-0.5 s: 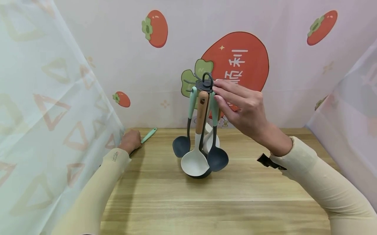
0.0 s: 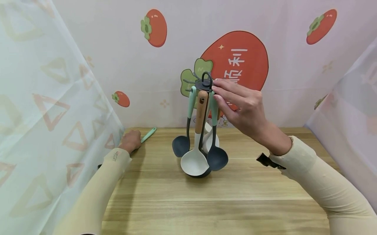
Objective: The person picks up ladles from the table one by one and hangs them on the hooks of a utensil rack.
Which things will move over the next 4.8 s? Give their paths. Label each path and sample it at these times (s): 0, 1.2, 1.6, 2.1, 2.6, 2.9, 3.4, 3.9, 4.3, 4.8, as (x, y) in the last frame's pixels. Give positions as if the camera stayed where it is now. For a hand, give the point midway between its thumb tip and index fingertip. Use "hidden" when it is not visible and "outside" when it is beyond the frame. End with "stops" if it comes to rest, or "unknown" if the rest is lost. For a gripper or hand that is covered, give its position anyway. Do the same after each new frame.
dark ladle with mint green handle: (142, 140) (140, 139) (138, 139) (137, 137) (139, 132) (139, 129) (142, 125) (148, 122) (152, 119) (157, 115)
left hand: (134, 142) (134, 143) (132, 142) (134, 140) (137, 133) (138, 130) (140, 126) (148, 122) (152, 119) (156, 116)

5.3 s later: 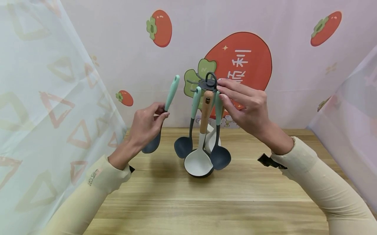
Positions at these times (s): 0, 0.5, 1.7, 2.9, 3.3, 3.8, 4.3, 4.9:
dark ladle with mint green handle: (164, 112) (168, 112) (176, 111) (186, 110) (188, 111) (189, 111) stops
left hand: (165, 112) (169, 112) (177, 112) (187, 111) (189, 111) stops

